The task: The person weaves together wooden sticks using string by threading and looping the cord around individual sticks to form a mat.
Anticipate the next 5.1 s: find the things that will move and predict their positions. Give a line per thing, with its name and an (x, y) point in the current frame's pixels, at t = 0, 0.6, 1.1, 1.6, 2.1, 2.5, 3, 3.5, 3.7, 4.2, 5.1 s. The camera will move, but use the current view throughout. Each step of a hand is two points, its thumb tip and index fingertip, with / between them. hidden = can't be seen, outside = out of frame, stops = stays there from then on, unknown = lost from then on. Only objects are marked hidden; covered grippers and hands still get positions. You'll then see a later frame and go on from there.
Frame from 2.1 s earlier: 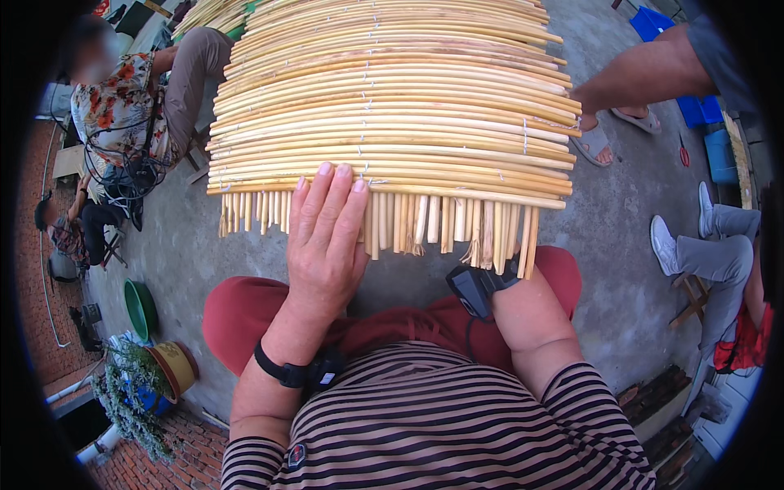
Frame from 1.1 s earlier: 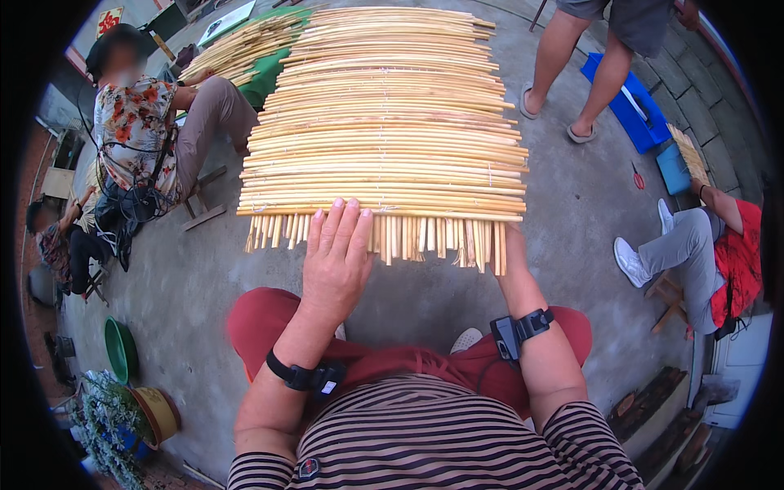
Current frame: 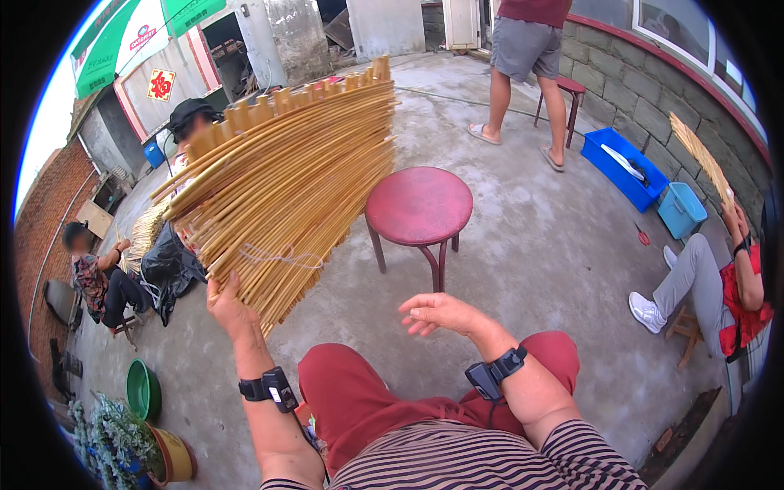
woven wooden stick mat: (284, 184) (324, 197) (407, 238) (418, 231) (422, 236) (425, 235) (423, 239) (417, 243) (420, 245) (419, 250) (424, 246)
white string: (279, 257) (329, 283) (408, 291) (448, 277) (465, 275) (464, 277) (459, 283) (430, 295) (433, 295) (447, 346) hidden
left hand: (227, 278)/(218, 265) (296, 286)/(284, 274) (368, 300)/(358, 288) (375, 295)/(388, 293) (405, 316)/(423, 318) (405, 337)/(415, 305) (403, 317)/(412, 299) (415, 367)/(427, 358) (416, 347)/(417, 337) (414, 348)/(418, 352) (417, 381)/(420, 376)
right hand: (411, 312)/(401, 312) (427, 347)/(421, 341) (472, 321)/(457, 327) (516, 277)/(500, 277) (431, 306)/(409, 314) (424, 303)/(403, 300) (428, 303)/(411, 299) (474, 322)/(471, 321) (478, 324)/(477, 327) (482, 324)/(481, 326) (428, 308)/(424, 300)

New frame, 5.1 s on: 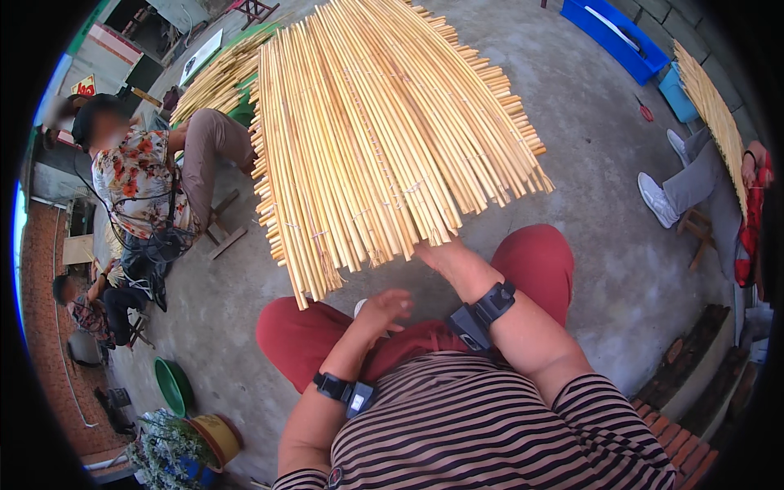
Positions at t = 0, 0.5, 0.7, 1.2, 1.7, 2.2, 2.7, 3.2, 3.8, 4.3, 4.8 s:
woven wooden stick mat: (380, 137) (376, 140) (381, 140) (381, 145) (380, 142) (392, 135) (381, 141) (381, 135) (392, 124) (384, 109) (359, 49)
left hand: (408, 312)/(411, 303) (389, 273)/(392, 254) (389, 264)/(382, 229) (380, 252)/(383, 228) (418, 310)/(420, 299) (380, 225)/(388, 212) (382, 224)/(386, 207) (428, 282)/(434, 266) (386, 256)/(372, 211) (365, 233)/(367, 212) (289, 246)/(271, 237)
right hand: (402, 218)/(396, 208) (423, 201)/(413, 196) (412, 209)/(396, 223) (416, 258)/(410, 244) (407, 246)/(395, 223) (402, 212)/(385, 217) (408, 195)/(392, 213) (411, 213)/(404, 222) (452, 198)/(436, 198) (428, 179)/(411, 171) (362, 190)/(346, 200)

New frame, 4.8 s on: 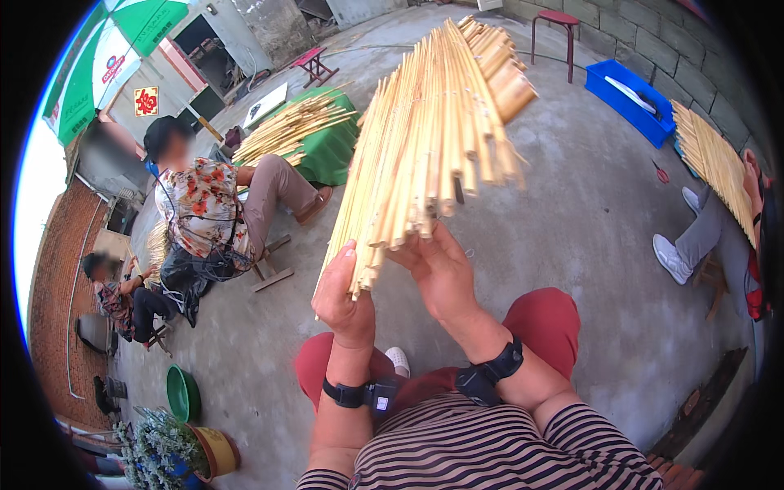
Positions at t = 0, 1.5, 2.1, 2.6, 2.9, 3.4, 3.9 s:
woven wooden stick mat: (423, 147) (407, 197) (392, 200) (394, 200) (400, 204) stops
white string: hidden (492, 292) (458, 265) (491, 289) (511, 329) (529, 314) (514, 327)
left hand: (359, 269)/(349, 259) (346, 263)/(359, 256) (349, 260)/(359, 254) (350, 260)/(360, 252) (350, 260)/(360, 254) (343, 260)/(355, 255) (342, 260)/(352, 255)
right hand: (417, 236)/(406, 241) (585, 295)/(583, 292) (601, 359)/(601, 363) (666, 324)/(641, 365) (628, 329)/(628, 331) (612, 346)/(610, 347) (575, 360)/(575, 363)

